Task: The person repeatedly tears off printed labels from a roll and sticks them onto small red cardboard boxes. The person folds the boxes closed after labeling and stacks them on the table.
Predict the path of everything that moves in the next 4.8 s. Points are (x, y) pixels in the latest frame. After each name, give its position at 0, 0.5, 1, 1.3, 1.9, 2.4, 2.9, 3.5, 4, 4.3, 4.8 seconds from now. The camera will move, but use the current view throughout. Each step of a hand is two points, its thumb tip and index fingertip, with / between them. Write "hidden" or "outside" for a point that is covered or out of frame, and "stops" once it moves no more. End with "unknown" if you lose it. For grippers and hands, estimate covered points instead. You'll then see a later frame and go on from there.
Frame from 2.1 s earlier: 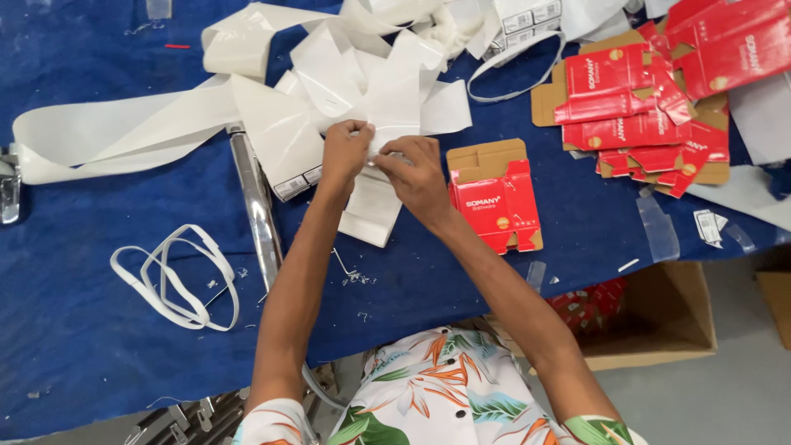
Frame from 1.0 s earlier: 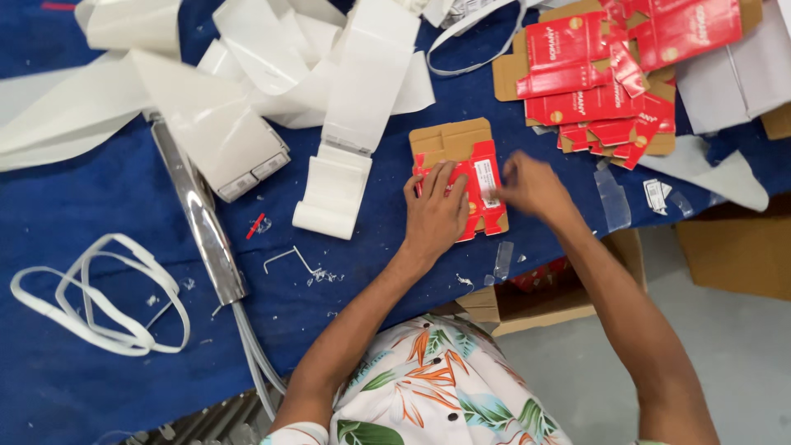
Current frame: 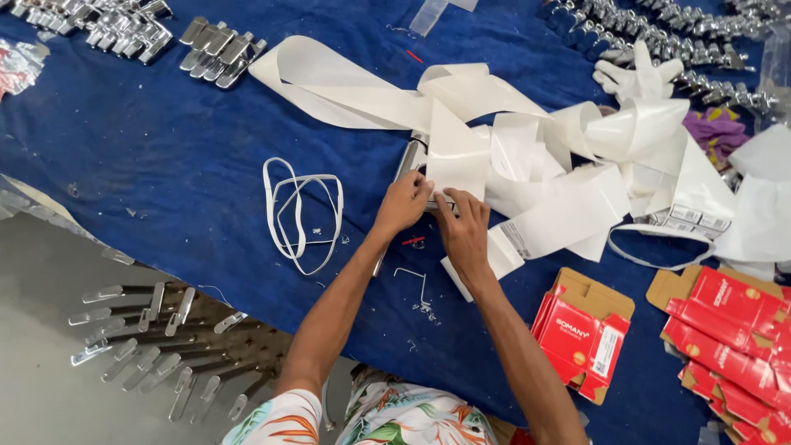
roll of small QR labels: (457, 167) (457, 165) (464, 169) (457, 173) (457, 185) stops
flat red cardboard box: (583, 334) (583, 334) (583, 334) (583, 334) (573, 324) (574, 318) (569, 326) (603, 354) outside hidden hidden
long white printed label: (606, 350) (606, 350) (606, 350) (606, 350) (606, 350) (606, 350) (599, 335) (652, 371) outside hidden hidden
small white QR label: hidden hidden hidden hidden (653, 345) (589, 306) (592, 304) (637, 337) outside hidden hidden
left hand: (431, 182)/(423, 185) (431, 178)/(430, 187) (429, 179)/(429, 187) (423, 175)/(421, 183) (607, 354)/(614, 310) (588, 339)/(603, 328) (564, 306)/(559, 272) (574, 329)/(573, 291) (513, 288)/(509, 258) (498, 236)/(499, 207) (526, 210)/(519, 211)
right hand: (438, 212)/(439, 195) (437, 203)/(439, 189) (446, 209)/(447, 191) (438, 223)/(437, 213) (658, 341)/(661, 343) (578, 302)/(612, 295) (589, 340)/(605, 343) (611, 357)/(640, 358) outside outside (548, 233)/(575, 230)

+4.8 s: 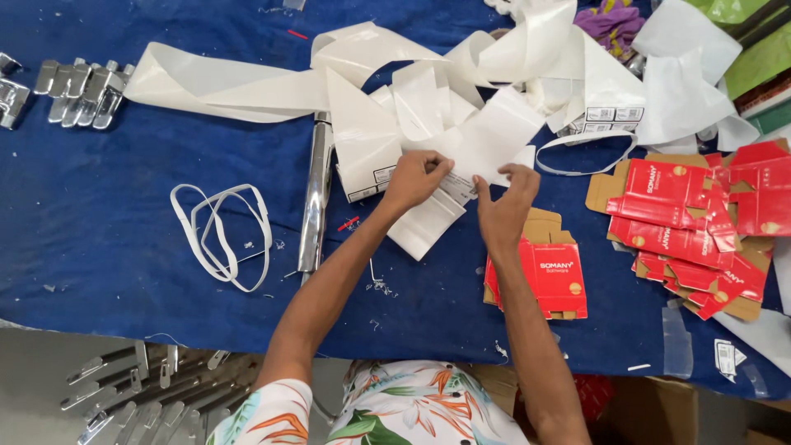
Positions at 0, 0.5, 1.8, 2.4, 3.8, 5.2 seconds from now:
roll of long white printed labels: (435, 210) (464, 220) (431, 202) stops
flat red cardboard box: (550, 273) (550, 273) (544, 282) (539, 275) (536, 268) (527, 263)
long white printed label: hidden hidden (529, 274) (526, 272) (506, 265) (506, 265)
left hand: (450, 166)/(446, 169) (468, 166)/(464, 176) (520, 241)/(524, 232) (518, 243)/(515, 233) (381, 163)/(383, 161) (502, 263)/(512, 246)
right hand: (474, 181)/(497, 171) (467, 193)/(476, 180) (528, 266)/(546, 257) (528, 284)/(558, 256) (396, 189)/(390, 176) (525, 248)/(538, 211)

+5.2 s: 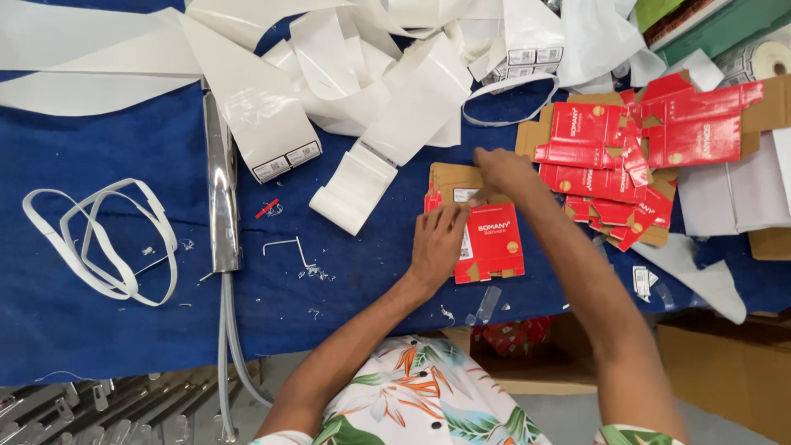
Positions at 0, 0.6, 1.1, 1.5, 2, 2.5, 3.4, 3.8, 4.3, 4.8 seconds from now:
roll of long white printed labels: (358, 179) (358, 179) (358, 179) (358, 186) (383, 130) (369, 122) (395, 139) stops
roll of small QR labels: (274, 132) (274, 132) (274, 132) (274, 132) (274, 132) (274, 132) (274, 132) (274, 132) (274, 132) (265, 147)
flat red cardboard box: (484, 231) (615, 339) hidden hidden hidden hidden hidden hidden hidden hidden
flat red cardboard box: hidden (479, 237) (479, 237) (479, 237) (479, 237) (479, 237) (502, 223) (511, 228) (502, 221) (472, 233)
long white printed label: (465, 244) (602, 328) hidden hidden hidden hidden hidden hidden hidden hidden
small white QR label: (466, 194) (643, 313) hidden hidden hidden hidden hidden hidden hidden hidden
long white printed label: hidden hidden hidden hidden hidden hidden (503, 216) (490, 221) (484, 222) (445, 229)
left hand: (456, 230)/(464, 210) (468, 232)/(467, 215) (284, 152)/(212, 135) (357, 138)/(330, 106) (396, 58)/(373, 74) (365, 73)/(372, 106) (462, 183)/(469, 167) (486, 193)/(485, 174) (482, 189)/(479, 172) (258, 183)/(231, 175)
right hand: (475, 205)/(482, 164) (625, 352)/(633, 333) (592, 257)/(594, 253) (401, 155)/(435, 132) (461, 47)/(489, 36) (373, 108)/(371, 82) (498, 212)/(510, 198) (483, 212)/(503, 214) (485, 255)/(512, 225) (374, 248)/(378, 216)

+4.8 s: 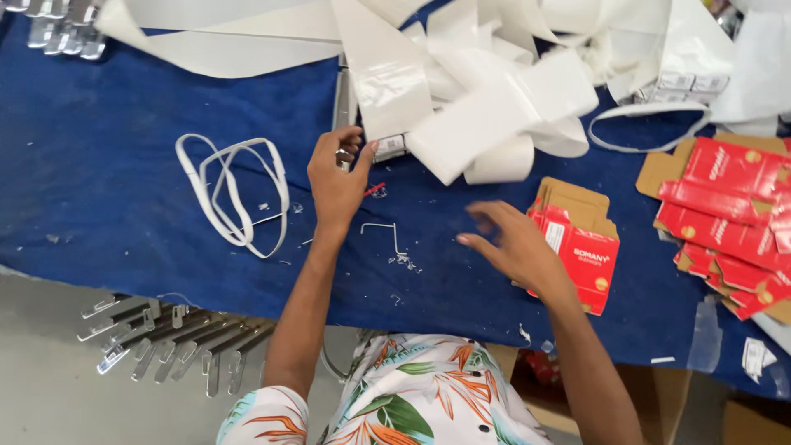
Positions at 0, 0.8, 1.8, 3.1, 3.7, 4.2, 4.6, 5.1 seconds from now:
roll of long white printed labels: (497, 157) (497, 157) (497, 157) (497, 157) (497, 157) (497, 174) (496, 182) (505, 178)
flat red cardboard box: (577, 256) (577, 256) (586, 257) (655, 438) hidden hidden hidden hidden
long white printed label: (554, 239) (554, 239) hidden (645, 421) hidden hidden hidden hidden
small white QR label: hidden hidden (626, 241) (694, 427) hidden hidden hidden hidden
left hand: (379, 145)/(358, 131) (371, 125)/(371, 134) (580, 249)/(576, 204) (572, 251)/(574, 238) (468, 143)/(470, 134) (510, 80)/(499, 85) (519, 69)/(514, 89) (518, 49)/(490, 26)
right hand: (463, 240)/(474, 211) (389, 154)/(385, 135) (632, 236)/(633, 238) outside/(669, 442) (526, 209)/(544, 189) (538, 97)/(535, 93) (517, 108)/(526, 92) (631, 164)/(652, 157)

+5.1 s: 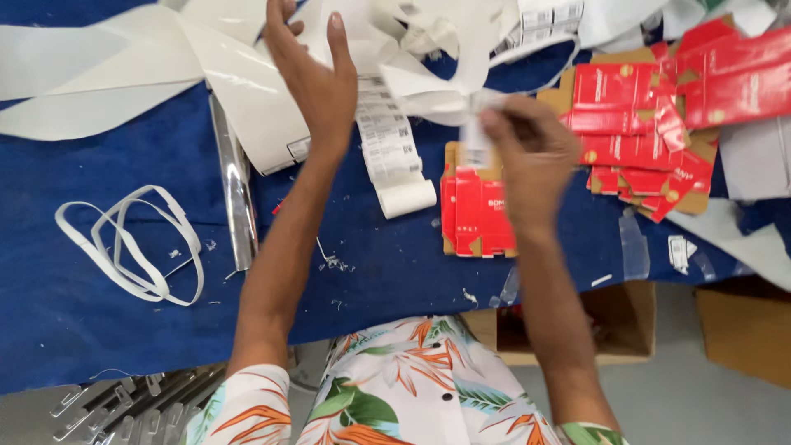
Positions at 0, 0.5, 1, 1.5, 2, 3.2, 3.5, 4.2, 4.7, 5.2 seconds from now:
roll of small QR labels: (274, 130) (274, 130) (274, 130) (297, 115) (280, 110) (288, 116) stops
flat red cardboard box: (484, 210) (490, 203) (485, 196) (481, 206) (481, 206) (483, 201) (483, 195) (585, 270) hidden hidden
long white printed label: (478, 130) (475, 195) (472, 191) (445, 200) (445, 200) hidden hidden (569, 266) hidden hidden
small white QR label: hidden hidden hidden hidden hidden (487, 164) (473, 163) (613, 244) hidden hidden
left hand: (342, 38)/(307, 24) (458, 181)/(474, 166) (459, 175)/(466, 170) (302, 133)/(266, 119) (286, 130)/(293, 126) (477, 200)/(475, 170) (465, 196)/(468, 177) (531, 225)/(537, 208) (316, 152)/(304, 139) (371, 70)/(343, 43)
right hand: (483, 117)/(497, 104) (476, 190)/(492, 186) (472, 213)/(499, 167) (388, 192)/(393, 158) (313, 159)/(307, 145) (484, 163)/(489, 141) (462, 167)/(479, 131) (616, 280)/(625, 264) (639, 274)/(660, 274) (402, 97)/(401, 87)

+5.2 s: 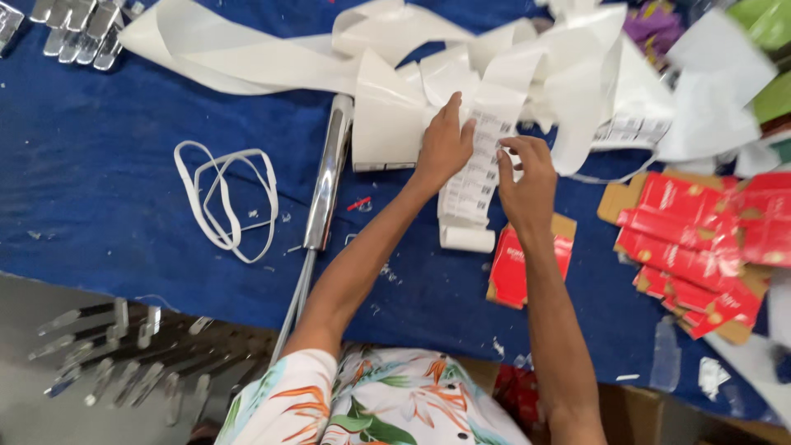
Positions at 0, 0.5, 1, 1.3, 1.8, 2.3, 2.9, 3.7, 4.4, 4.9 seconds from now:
roll of long white printed labels: (467, 201) (464, 194) (470, 185) stops
roll of small QR labels: (386, 130) (386, 130) (386, 130) (386, 130) (386, 130) (386, 130) (403, 122) (387, 127) (384, 120) (384, 120)
flat red cardboard box: (529, 260) (529, 260) (529, 260) (531, 253) (533, 249) (533, 249) (531, 246) (531, 246) (514, 237) (515, 240)
long white printed label: hidden hidden (566, 204) (565, 264) (557, 256) (553, 253) (548, 250) stops
small white QR label: hidden hidden hidden hidden hidden hidden hidden (379, 182) (575, 225) (530, 225)
left hand: (474, 122)/(458, 91) (485, 102)/(484, 112) (489, 121)/(473, 101) (522, 245)/(538, 230) (523, 265)/(532, 242) (476, 207)/(475, 182) (379, 133)/(371, 136) (365, 114)/(347, 110) (544, 253)/(551, 223) (533, 249)/(546, 237)
right hand: (500, 155)/(502, 146) (481, 125)/(486, 112) (565, 210)/(582, 197) (569, 253)/(585, 246) (552, 245)/(586, 252) (552, 269)/(574, 257) (387, 172)/(388, 149) (392, 190)/(389, 183) (580, 223)/(580, 222) (522, 218)/(563, 197)

